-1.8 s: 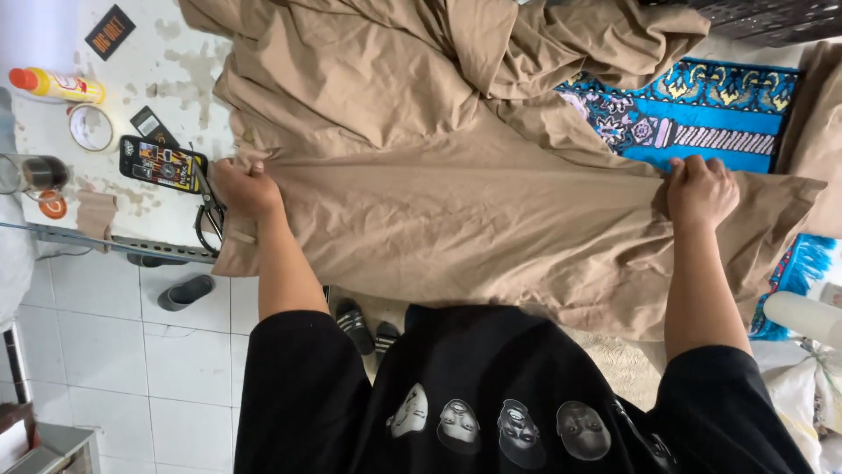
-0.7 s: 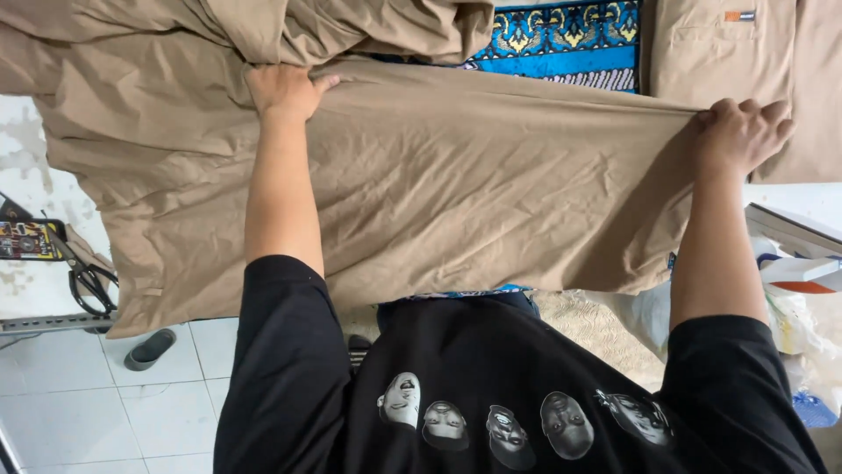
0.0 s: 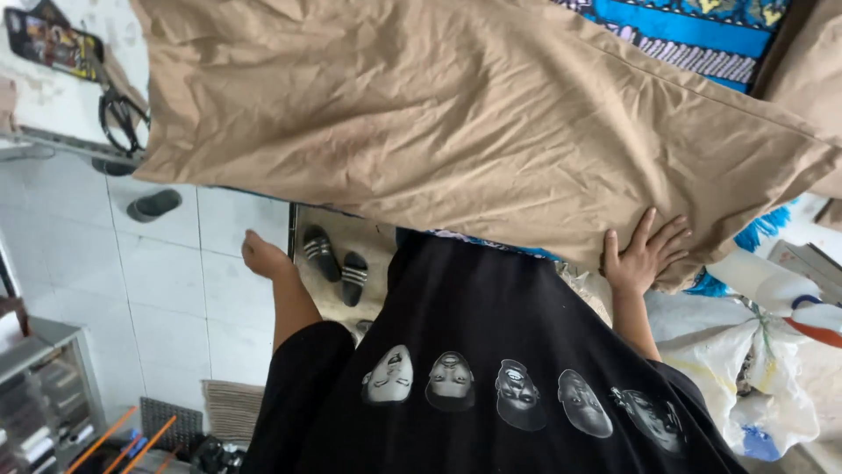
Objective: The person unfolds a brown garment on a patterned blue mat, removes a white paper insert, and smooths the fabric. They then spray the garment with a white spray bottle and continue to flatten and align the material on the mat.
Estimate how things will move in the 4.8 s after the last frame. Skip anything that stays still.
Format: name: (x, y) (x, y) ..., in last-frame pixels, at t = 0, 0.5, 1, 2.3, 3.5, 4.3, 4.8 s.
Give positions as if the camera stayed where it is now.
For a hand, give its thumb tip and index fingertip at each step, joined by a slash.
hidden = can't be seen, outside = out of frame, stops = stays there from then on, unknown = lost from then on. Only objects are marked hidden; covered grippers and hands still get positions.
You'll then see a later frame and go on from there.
brown trousers: (441, 112) (416, 115) (386, 121) (294, 88) (270, 88) (311, 76) (330, 59)
left hand: (248, 228)/(251, 232) (157, 155)/(165, 154) (150, 171)/(98, 185) (138, 162)/(131, 174) (113, 180)/(118, 176) (126, 169)/(127, 180) (147, 159)/(171, 171)
right hand: (610, 227)/(654, 205) (646, 272)/(637, 274) (608, 294)/(632, 309) outside outside unknown

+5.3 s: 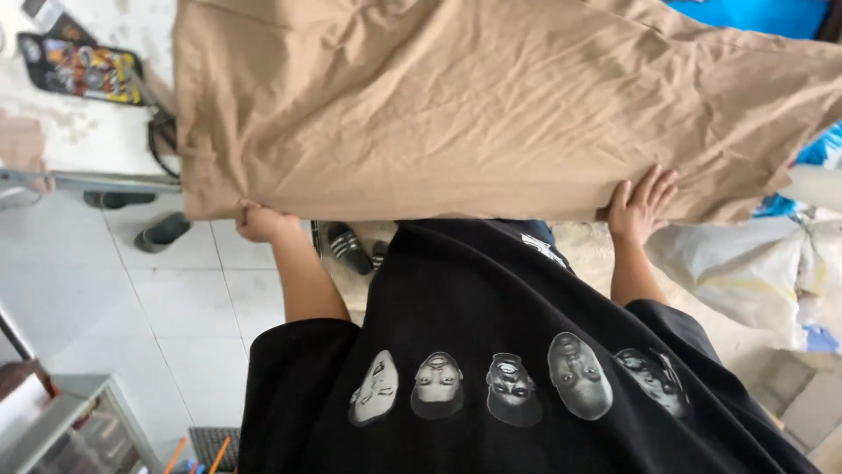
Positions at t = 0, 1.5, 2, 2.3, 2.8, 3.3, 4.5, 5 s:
brown trousers: (460, 105) (505, 79) (529, 78) (520, 72) (530, 77) (533, 78) (543, 88) (494, 87)
white spray bottle with blue nozzle: hidden outside outside outside outside outside (763, 211) (777, 218)
right hand: (631, 179)/(665, 166) (751, 225)/(756, 226) (734, 235)/(733, 231) (729, 234)/(730, 228) (744, 230)/(738, 229) (760, 226)/(752, 226) (722, 206)/(748, 216) (719, 206)/(792, 223)

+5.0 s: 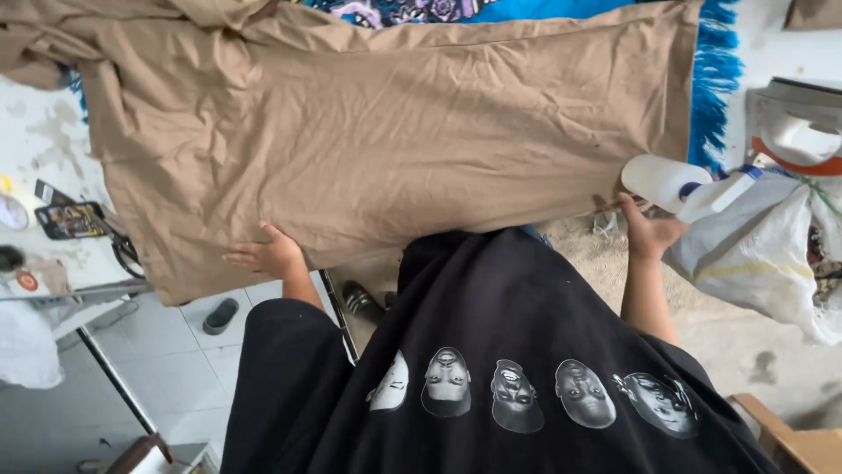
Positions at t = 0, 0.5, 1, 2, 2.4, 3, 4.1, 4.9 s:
brown trousers: (368, 138) (336, 160) (330, 167) (328, 157) stops
white spray bottle with blue nozzle: (682, 187) (589, 216) (435, 339) (433, 384) (449, 363) (512, 330) (586, 258) (606, 285)
left hand: (259, 220)/(224, 249) (294, 277)/(306, 279) (349, 262)/(354, 265) (282, 346)/(289, 348) (317, 324)/(318, 321) (352, 280)/(354, 274) (374, 223)/(341, 196) (375, 237)/(323, 193)
right hand: (625, 189)/(710, 188) (579, 201)/(599, 169) (428, 321)/(437, 296) (430, 357)/(447, 339) (449, 338)/(459, 332) (502, 302)/(519, 293) (576, 221)/(587, 217) (599, 255)/(618, 246)

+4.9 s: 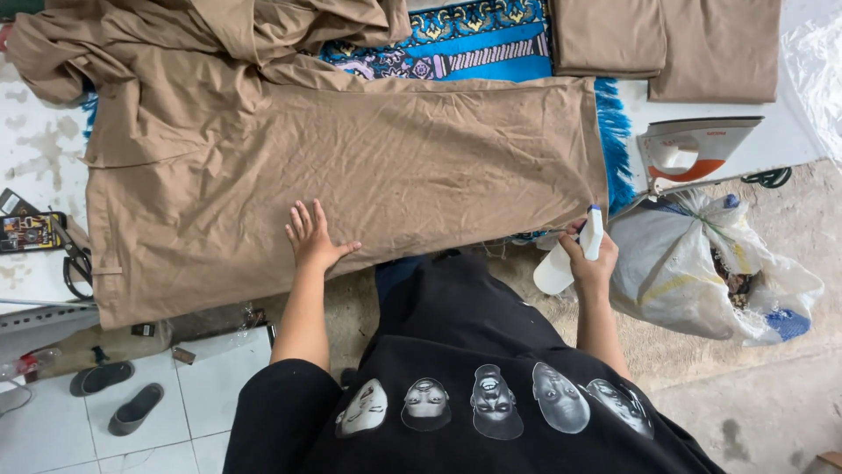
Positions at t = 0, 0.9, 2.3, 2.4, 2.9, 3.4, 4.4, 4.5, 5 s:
white spray bottle with blue nozzle: (568, 255) (567, 300) (584, 267) (582, 266) (549, 283) (548, 296) (476, 271) (456, 270) (331, 307)
left hand: (360, 241)/(315, 200) (347, 226)/(316, 203) (347, 227)/(314, 203) (346, 227)/(315, 204) (348, 227)/(316, 203) (346, 227)/(315, 204) (304, 361)/(320, 370) (296, 338)/(297, 341) (241, 359)/(247, 366)
right hand: (558, 235)/(572, 227) (542, 294)/(555, 284) (568, 245)/(588, 239) (566, 248)/(585, 242) (525, 287)/(532, 278) (526, 303)/(529, 288) (452, 271)/(458, 248) (435, 277)/(458, 224) (316, 293)/(330, 259)

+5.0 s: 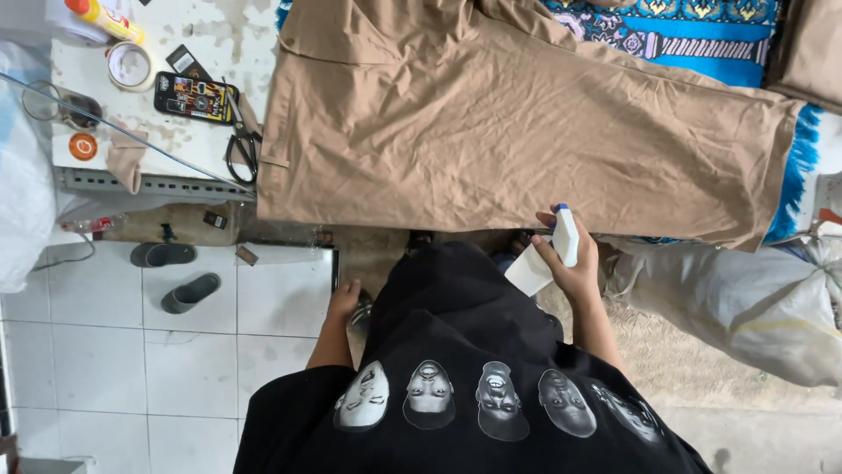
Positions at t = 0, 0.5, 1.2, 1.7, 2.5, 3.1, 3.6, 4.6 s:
white spray bottle with blue nozzle: (543, 257) (500, 266) (507, 281) (514, 311) (534, 325) (570, 342) (527, 327) (509, 267)
left hand: (360, 276)/(353, 284) (317, 263)/(309, 268) (326, 273)/(321, 280) (344, 256)/(340, 261) (313, 209)/(344, 208) (360, 219)/(362, 218) (329, 198)/(333, 193) (285, 202)/(293, 195)
right hand: (534, 240)/(552, 210) (492, 246)/(503, 243) (506, 257)/(518, 256) (491, 302)/(509, 284) (531, 300)/(541, 299) (590, 316)/(597, 319) (512, 307)/(522, 304) (499, 244)/(517, 238)

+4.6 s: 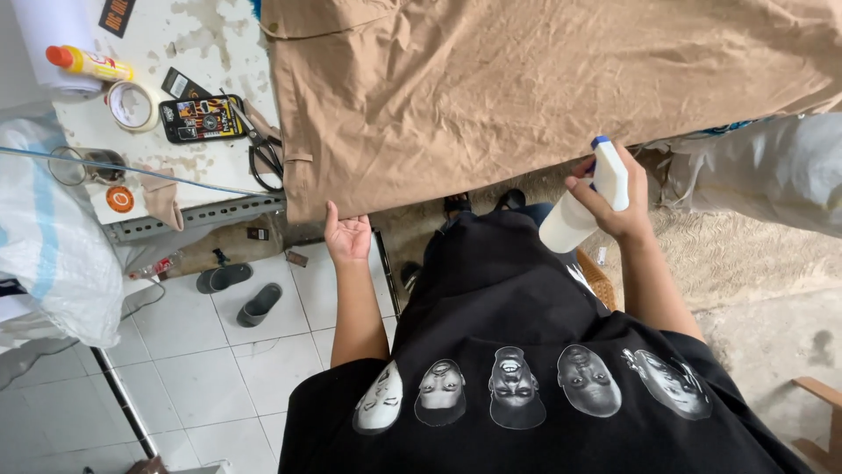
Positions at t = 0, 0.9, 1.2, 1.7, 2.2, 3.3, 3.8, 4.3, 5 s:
white spray bottle with blue nozzle: (583, 204) (531, 221) (520, 224) (512, 224) (489, 235) (472, 224) (500, 229) (554, 226) (603, 189)
left hand: (324, 199)/(329, 190) (311, 199)/(324, 189) (310, 201)/(325, 190) (312, 202)/(327, 191) (300, 211)/(316, 197) (307, 210)/(314, 210) (301, 215)/(314, 212) (305, 211)/(318, 212) (317, 256)/(337, 241)
right hand: (566, 181)/(584, 170) (500, 225)/(512, 206) (490, 233)/(506, 208) (482, 239)/(497, 212) (463, 256)/(465, 223) (442, 234)/(453, 207) (468, 240)/(475, 211) (524, 235)/(538, 209) (595, 160)/(619, 152)

